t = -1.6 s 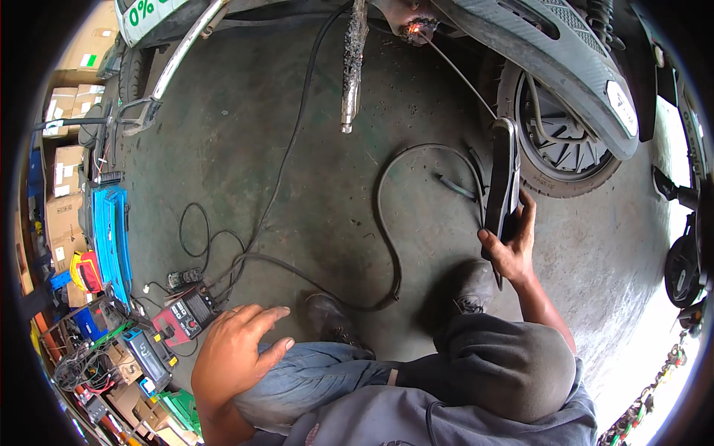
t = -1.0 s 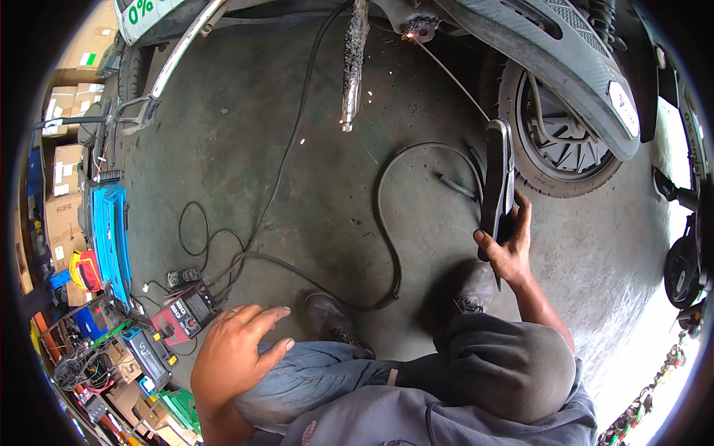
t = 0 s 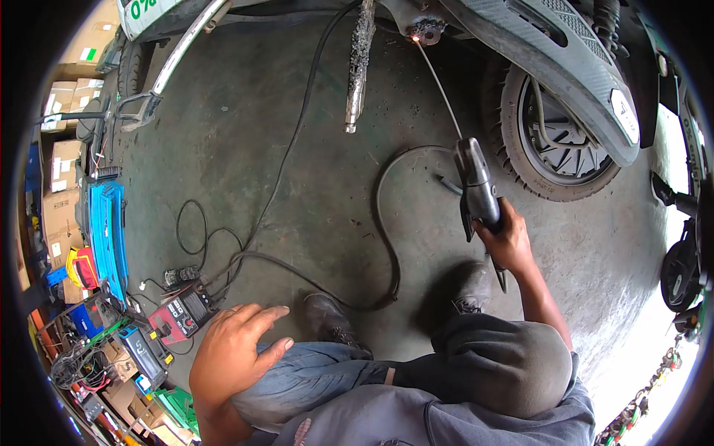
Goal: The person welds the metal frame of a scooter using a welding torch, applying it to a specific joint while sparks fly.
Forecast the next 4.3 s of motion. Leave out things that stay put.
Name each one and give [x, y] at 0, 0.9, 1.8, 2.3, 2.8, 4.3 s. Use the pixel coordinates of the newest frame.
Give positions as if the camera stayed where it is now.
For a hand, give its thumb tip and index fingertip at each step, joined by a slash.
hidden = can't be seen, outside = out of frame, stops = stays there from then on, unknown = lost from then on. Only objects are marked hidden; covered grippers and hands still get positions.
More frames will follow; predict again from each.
black welding electrode holder with rod: [479, 194] [453, 206] [461, 196] [461, 197] [480, 220] [462, 193]
right hand: [476, 227]/[493, 204] [461, 243]/[474, 221] [458, 236]/[476, 215] [459, 235]/[477, 216] [482, 246]/[467, 234] [465, 229]/[483, 206]

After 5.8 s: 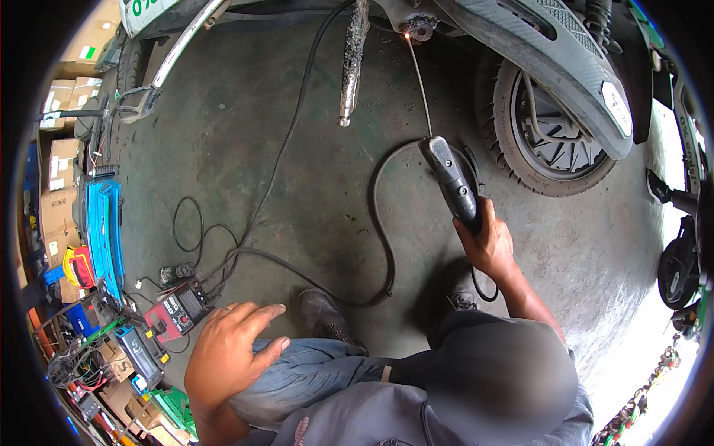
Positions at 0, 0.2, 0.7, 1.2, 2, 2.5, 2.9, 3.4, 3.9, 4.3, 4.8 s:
black welding electrode holder with rod: [455, 187] [467, 195] [486, 207] [480, 215] [471, 214] [467, 213] [466, 211] [447, 212] [451, 196] [451, 199] [450, 208]
right hand: [457, 223]/[475, 200] [467, 233]/[464, 210] [506, 233]/[481, 223] [501, 242]/[478, 234] [493, 242]/[471, 232] [479, 241]/[472, 209] [468, 238]/[464, 201] [461, 238]/[458, 199] [461, 224]/[463, 184] [462, 226]/[463, 187] [462, 234]/[463, 193]

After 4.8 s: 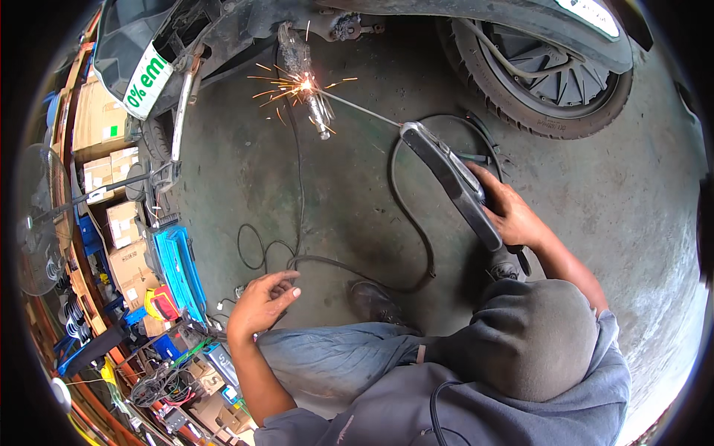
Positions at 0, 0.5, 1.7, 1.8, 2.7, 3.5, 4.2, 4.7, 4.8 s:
black welding electrode holder with rod: [454, 182] [455, 174] [382, 112] [370, 130] [422, 123] [411, 123] [404, 135] [403, 137] [401, 144]
right hand: [472, 206]/[465, 163] [473, 201]/[467, 156] [428, 149]/[420, 86] [418, 159]/[397, 100] [440, 159]/[442, 103] [441, 163]/[434, 106] [438, 170]/[428, 114] [439, 171]/[426, 115] [440, 174]/[425, 120]

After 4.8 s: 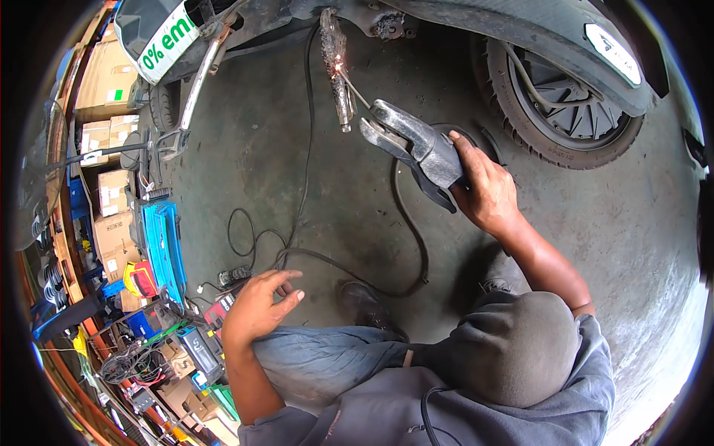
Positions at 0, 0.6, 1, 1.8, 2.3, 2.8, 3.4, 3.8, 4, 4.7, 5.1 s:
black welding electrode holder with rod: [422, 149] [454, 166] [457, 143] [472, 161] [481, 169] [504, 161] [531, 151] [563, 201] [585, 242] [397, 228] [389, 212]
left hand: [300, 296]/[296, 276] [300, 298]/[296, 277] [300, 299]/[296, 277] [301, 299]/[297, 277] [299, 300]/[294, 278] [304, 296]/[299, 278] [195, 115]/[190, 101] outside outside outside outside
right hand: [452, 184]/[451, 129] [463, 207]/[474, 157] [462, 181]/[479, 131] [473, 190]/[484, 150] [479, 194]/[473, 169] [509, 196]/[522, 155] [548, 186]/[544, 146] [566, 242]/[567, 196] [561, 278]/[589, 235] [358, 235]/[398, 232] [350, 224]/[391, 216]

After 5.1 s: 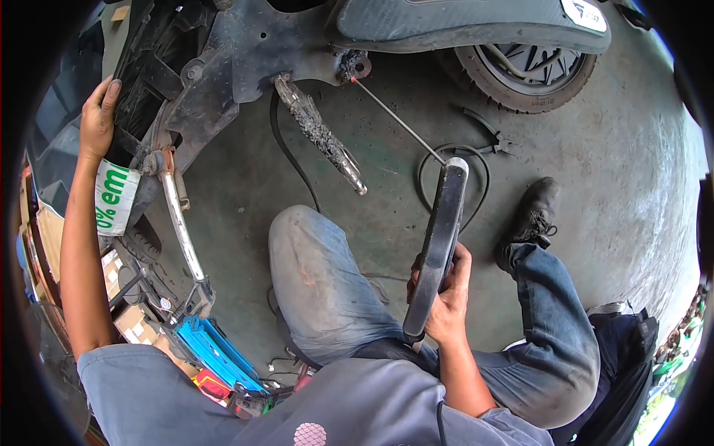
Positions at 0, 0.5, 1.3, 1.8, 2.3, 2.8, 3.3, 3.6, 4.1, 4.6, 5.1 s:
black welding electrode holder with rod: [440, 243] [442, 243] [458, 228] [455, 227] [456, 234] [454, 229] [450, 225] [450, 225] [466, 243] [458, 224] [454, 220]
left hand: [115, 83]/[113, 76] [118, 82]/[115, 75] [124, 74]/[124, 65] [125, 73]/[124, 64] [126, 72]/[124, 64] [125, 74]/[123, 67] [126, 73]/[124, 66] [125, 74]/[123, 66] [127, 73]/[125, 66] [131, 69]/[130, 59] [133, 68]/[130, 60]
right hand: [413, 272]/[442, 245] [416, 270]/[440, 244] [424, 257]/[462, 229] [422, 258]/[460, 229] [421, 261]/[455, 229] [421, 259]/[459, 230] [421, 256]/[456, 227] [421, 256]/[455, 228] [434, 267]/[453, 240] [438, 261]/[477, 224] [440, 266]/[477, 221]

